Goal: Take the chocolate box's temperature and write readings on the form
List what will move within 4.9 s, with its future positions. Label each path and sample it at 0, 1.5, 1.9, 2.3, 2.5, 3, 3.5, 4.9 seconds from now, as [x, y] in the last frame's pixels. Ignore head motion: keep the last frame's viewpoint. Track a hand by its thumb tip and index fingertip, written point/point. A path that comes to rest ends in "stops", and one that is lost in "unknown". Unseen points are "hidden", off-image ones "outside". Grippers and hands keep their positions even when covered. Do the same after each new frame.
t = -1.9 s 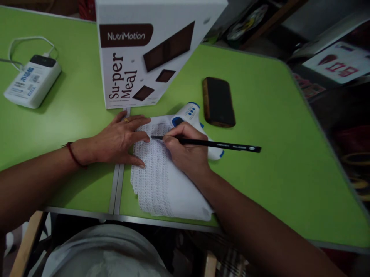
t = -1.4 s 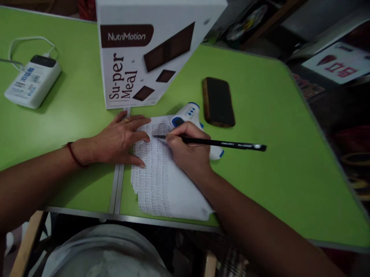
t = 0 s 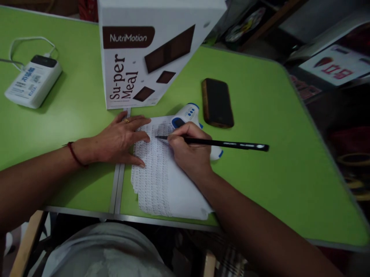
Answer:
black pen: [212, 142] [205, 145] [205, 144] [206, 144] [208, 143] [210, 143] [211, 144] [209, 146]

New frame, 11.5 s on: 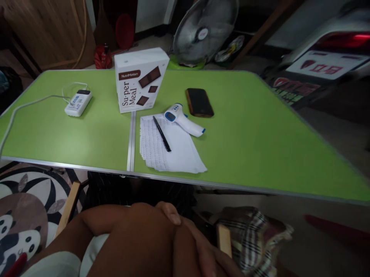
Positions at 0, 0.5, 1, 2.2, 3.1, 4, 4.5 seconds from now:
white NutriMotion chocolate box: [140, 80] [140, 80] [140, 80] [152, 88] [152, 86] [151, 86] [150, 83]
white and blue infrared thermometer: [183, 120] [183, 120] [183, 120] [163, 111] [157, 115] stops

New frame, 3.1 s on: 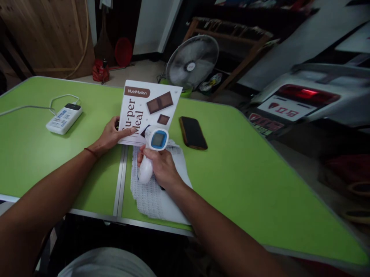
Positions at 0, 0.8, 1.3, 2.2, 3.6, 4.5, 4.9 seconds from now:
black pen: [162, 183] [162, 183] [162, 183] [162, 183] [195, 154] [193, 156] [194, 157]
white NutriMotion chocolate box: [148, 112] [147, 112] [146, 110] [141, 107] stops
white and blue infrared thermometer: [153, 149] [153, 149] [153, 148] [173, 139] stops
left hand: [136, 130]/[128, 121] [137, 129]/[129, 121] [135, 128]/[127, 120] [127, 124]/[104, 96] [166, 225]/[176, 196] stops
right hand: [141, 149]/[140, 151] [141, 148]/[140, 150] [142, 149]/[141, 148] [161, 146]/[166, 146] [161, 155]/[161, 153] [160, 156]/[161, 159] [160, 158]/[162, 161]

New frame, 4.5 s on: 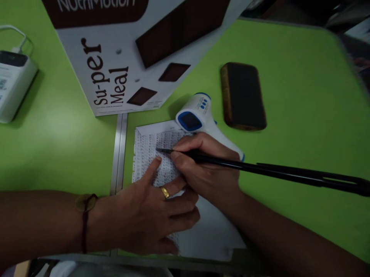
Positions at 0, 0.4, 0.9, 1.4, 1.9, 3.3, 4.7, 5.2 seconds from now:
black pen: [260, 170] [260, 172] [259, 170] [264, 173] [270, 169] [261, 173] [267, 172] [271, 170]

